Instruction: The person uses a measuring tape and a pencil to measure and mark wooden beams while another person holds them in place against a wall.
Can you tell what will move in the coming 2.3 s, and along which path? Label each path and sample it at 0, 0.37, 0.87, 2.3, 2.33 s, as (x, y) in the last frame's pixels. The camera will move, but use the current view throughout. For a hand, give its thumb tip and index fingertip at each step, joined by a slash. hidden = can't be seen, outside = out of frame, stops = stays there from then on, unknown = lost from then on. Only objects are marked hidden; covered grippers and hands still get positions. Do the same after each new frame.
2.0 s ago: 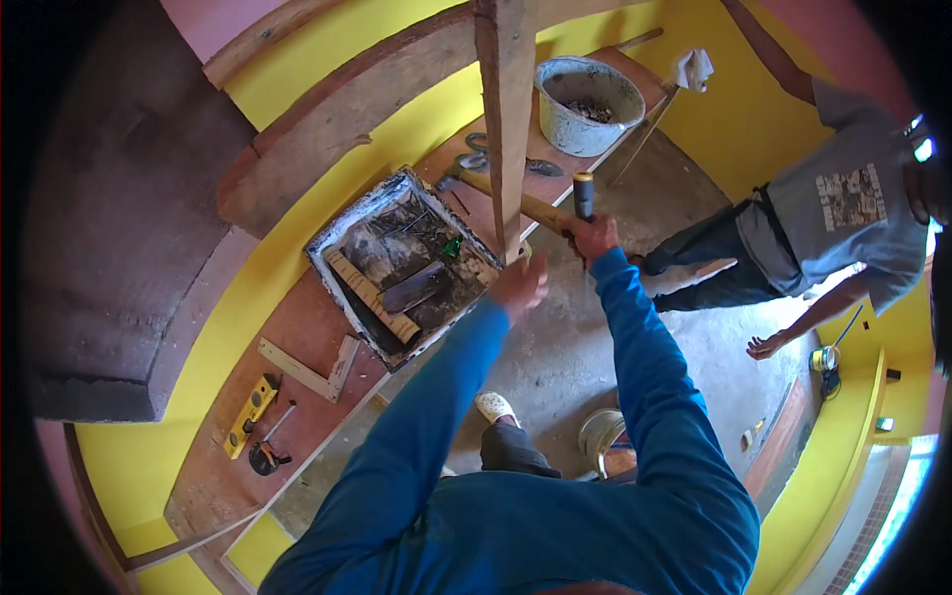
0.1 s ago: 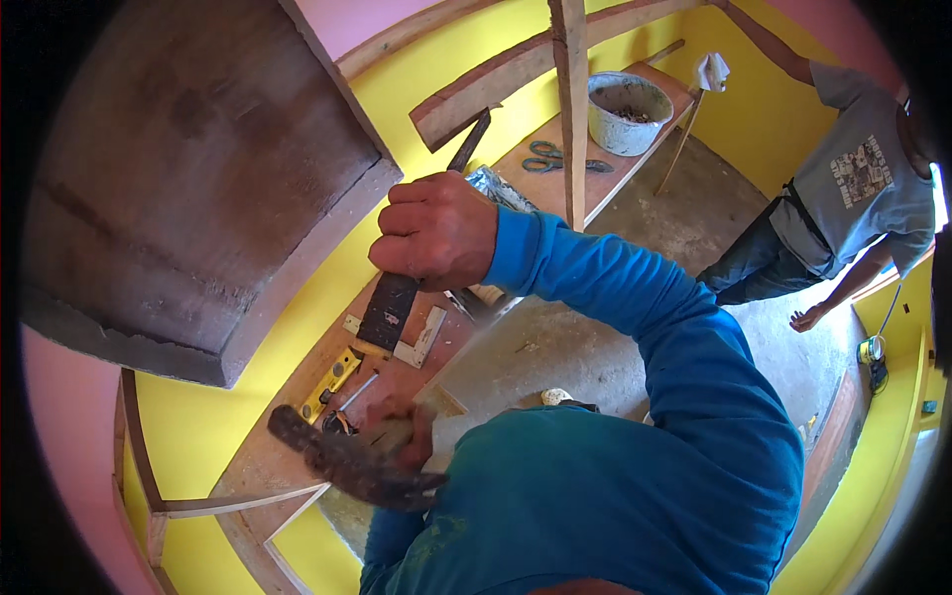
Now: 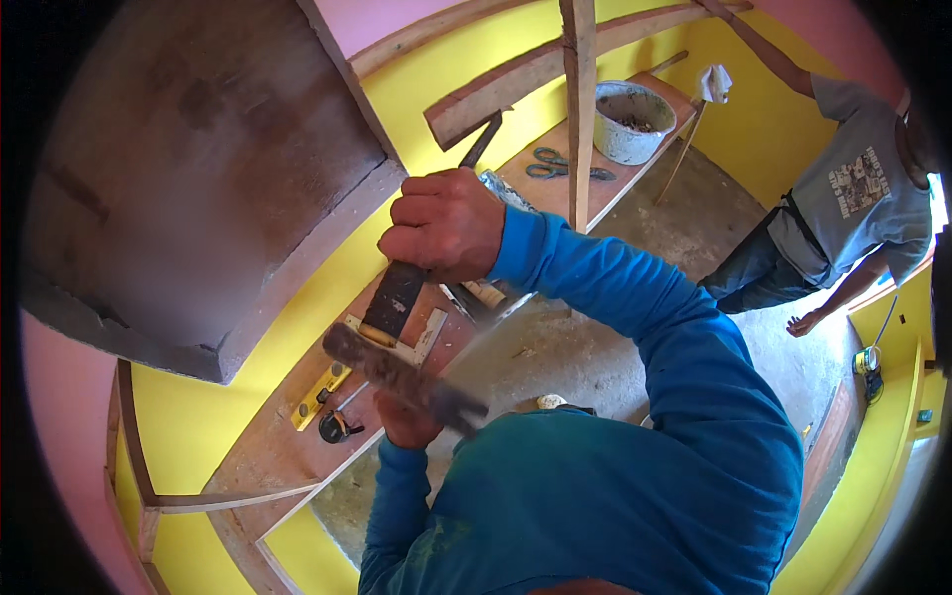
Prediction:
claw hammer with wooden handle: (402, 387) (382, 394) (384, 338) (393, 405) (393, 392)
chisel with black and yellow handle: (416, 253) (416, 251) (405, 237) (486, 263) (492, 268)
left hand: (438, 383)/(428, 392) (435, 372)/(427, 370) (427, 353)/(422, 352) (419, 418)/(405, 411) (421, 420)/(406, 415)
right hand: (411, 258)/(416, 241) (409, 248)/(413, 235) (398, 240)/(402, 229) (489, 278)/(491, 254) (498, 287)/(499, 264)

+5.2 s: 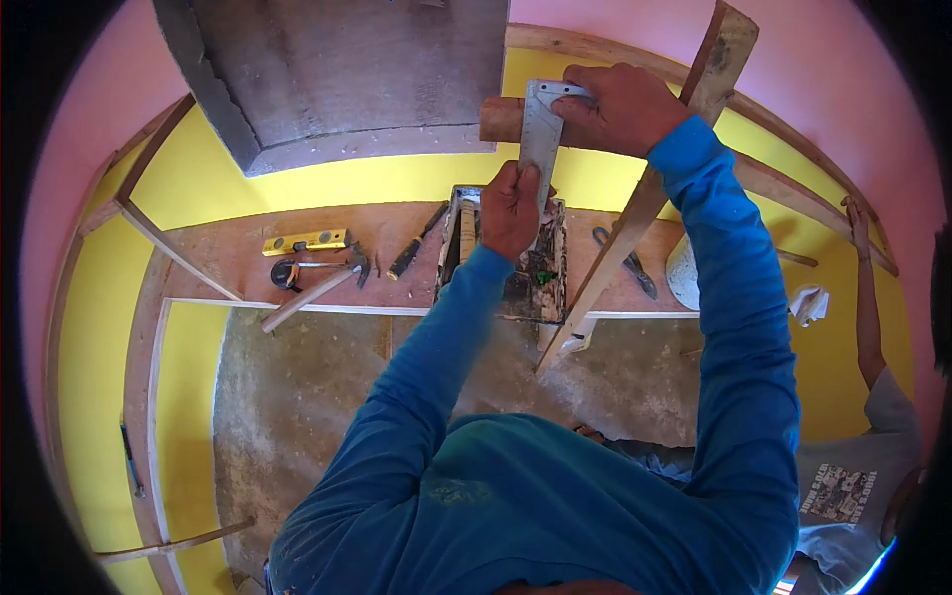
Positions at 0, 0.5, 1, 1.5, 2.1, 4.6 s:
metal try square: (540, 137) (540, 138) (532, 155) (524, 148) (532, 152) (382, 262)
left hand: (537, 163)/(541, 179) (535, 165)/(540, 178) (505, 173)/(495, 157) (233, 505)/(191, 477) (509, 173)/(507, 163) unknown
right hand: (563, 102)/(573, 77) (558, 103)/(571, 80) (558, 104)/(566, 84) (544, 101)/(554, 85) (555, 106)/(569, 83) (402, 286)/(403, 260)

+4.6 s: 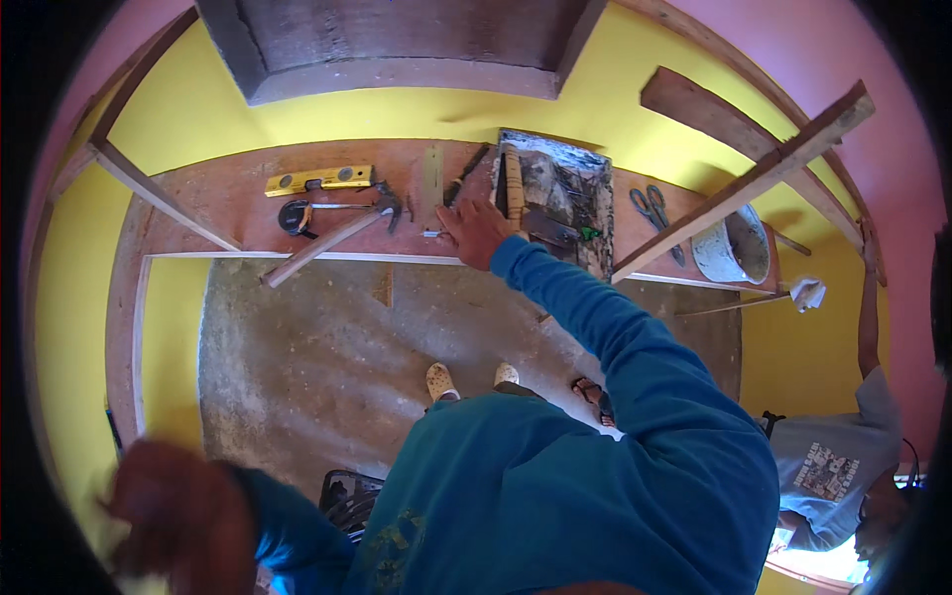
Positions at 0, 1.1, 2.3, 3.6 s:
orange and black tape measure: (295, 217) (295, 217) (295, 217) (338, 237)
right hand: (452, 229)/(453, 201) (452, 335)/(446, 332) (399, 203)/(401, 192) (320, 221)/(326, 156)

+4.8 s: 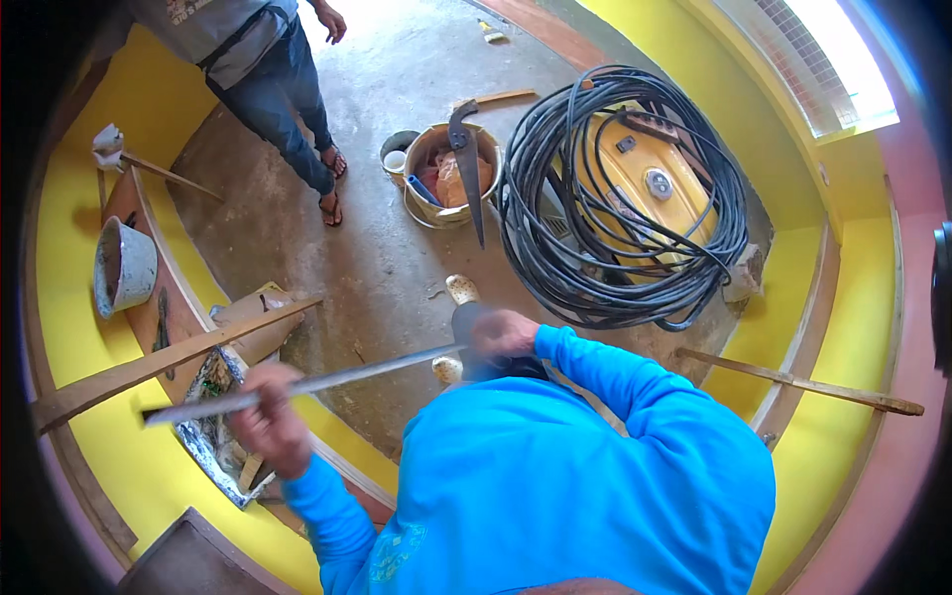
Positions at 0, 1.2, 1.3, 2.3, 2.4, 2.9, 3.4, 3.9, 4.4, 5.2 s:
orange and black tape measure: (479, 339) (439, 166) (404, 161) (340, 171) (355, 166) (409, 84) (287, 132) (233, 213) (236, 385) (155, 375)
short wooden beam: (500, 98) (500, 98) (500, 98) (462, 75) (440, 53) (358, 33) (248, 109) (235, 259) (274, 454) (124, 513)
left hand: (274, 374)/(286, 380) (354, 119)/(352, 122) (383, 110)/(383, 111) (447, 68)/(442, 66) (439, 45)/(435, 40) (355, 4)/(348, 5) (215, 101)/(240, 99) (298, 269)/(298, 268) (392, 340)/(355, 393) (121, 508)/(123, 513)
right hand: (484, 346)/(475, 335) (449, 158)/(452, 159) (421, 155)/(416, 161) (344, 167)/(342, 170) (360, 160)/(358, 162) (401, 79)/(399, 81) (272, 131)/(268, 135) (217, 226)/(204, 239) (214, 437)/(221, 450) (129, 410)/(146, 440)

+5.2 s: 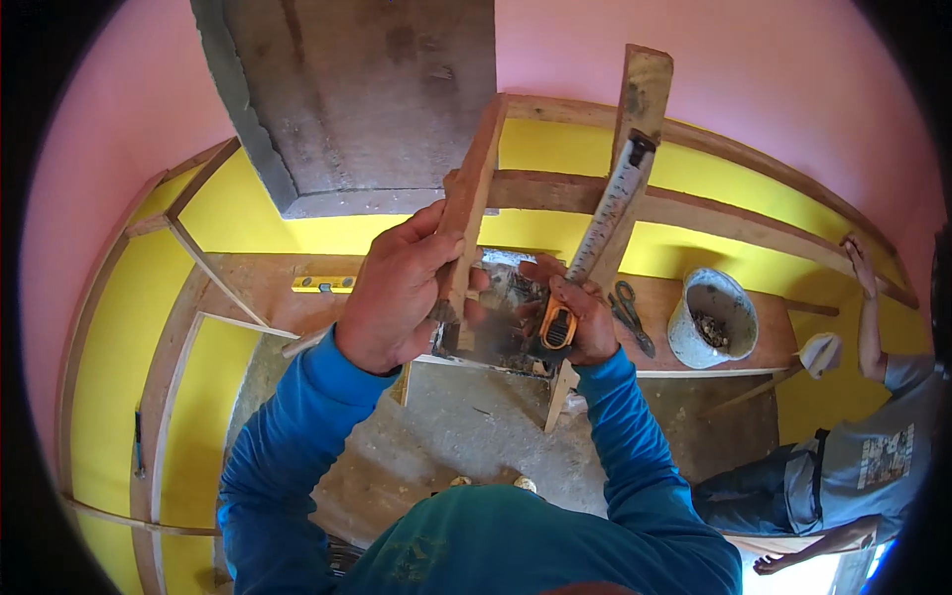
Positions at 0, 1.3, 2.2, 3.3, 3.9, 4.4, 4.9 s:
orange and black tape measure: (558, 326) (583, 316) (625, 212) (616, 217) (515, 402) (507, 332) (545, 363)
short wooden beam: (470, 208) (493, 197) (501, 194) (512, 207) (480, 220) (474, 215) (532, 195)
left hand: (456, 231)/(474, 204) (515, 218)/(530, 194) (527, 226)/(520, 205) (522, 239)/(514, 210) (469, 207)/(484, 187) (460, 218)/(477, 195) (540, 222)/(526, 191)
right hand: (558, 276)/(538, 254) (603, 255)/(569, 263) (591, 239)/(563, 225) (589, 236)/(549, 226) (517, 357)/(511, 370) (509, 328)/(525, 332) (582, 315)/(597, 297)

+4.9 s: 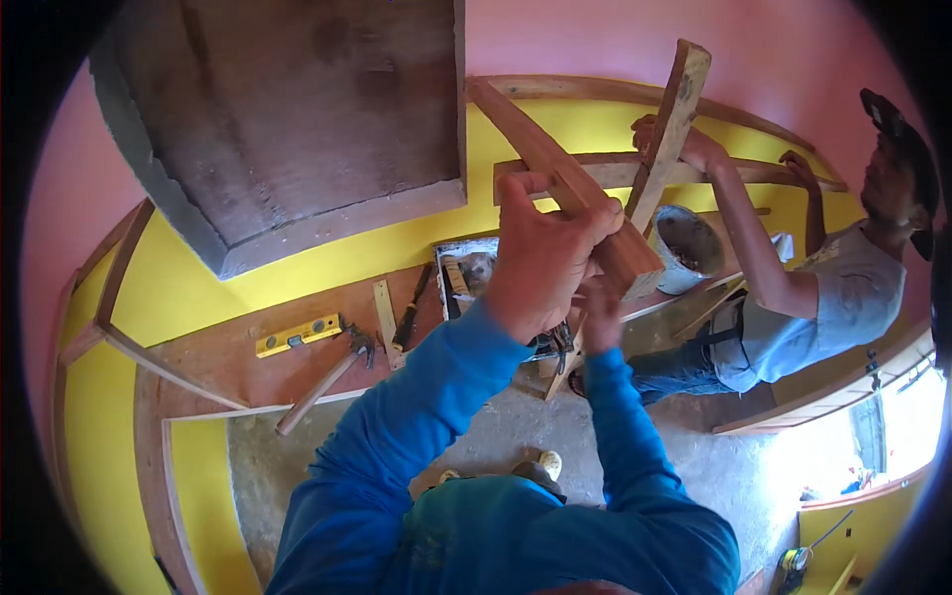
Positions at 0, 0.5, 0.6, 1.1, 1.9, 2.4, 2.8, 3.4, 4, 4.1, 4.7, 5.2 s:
orange and black tape measure: (553, 342) (553, 342) (553, 342) (553, 342) (554, 335) (503, 384) (538, 470) (791, 593) (730, 464) (721, 466) (770, 454) (752, 510)
short wooden beam: (565, 178) (586, 182) (578, 183) (579, 164) (579, 164) (579, 164) (579, 164) (612, 191) (619, 196) (620, 203) (607, 200) (605, 187)
left hand: (622, 206)/(578, 176) (555, 269)/(532, 243) (503, 309)/(489, 291) (470, 339)/(472, 321) (483, 330)/(480, 330) (506, 336)/(504, 330) (525, 35)/(532, 82) (513, 114)/(537, 132) (516, 108)/(540, 107) (513, 107)/(538, 107) (511, 108)/(533, 107) (513, 107)/(541, 106)
right hand: (598, 281)/(597, 261) (658, 252)/(663, 168) (648, 263)/(671, 170) (711, 371)/(726, 350) (545, 350)/(564, 315) (494, 401)/(518, 356) (593, 509)/(619, 487) (842, 520)/(826, 539) (743, 382)/(738, 413) (733, 376)/(731, 405) (771, 338)/(771, 370) (772, 394)/(772, 411)

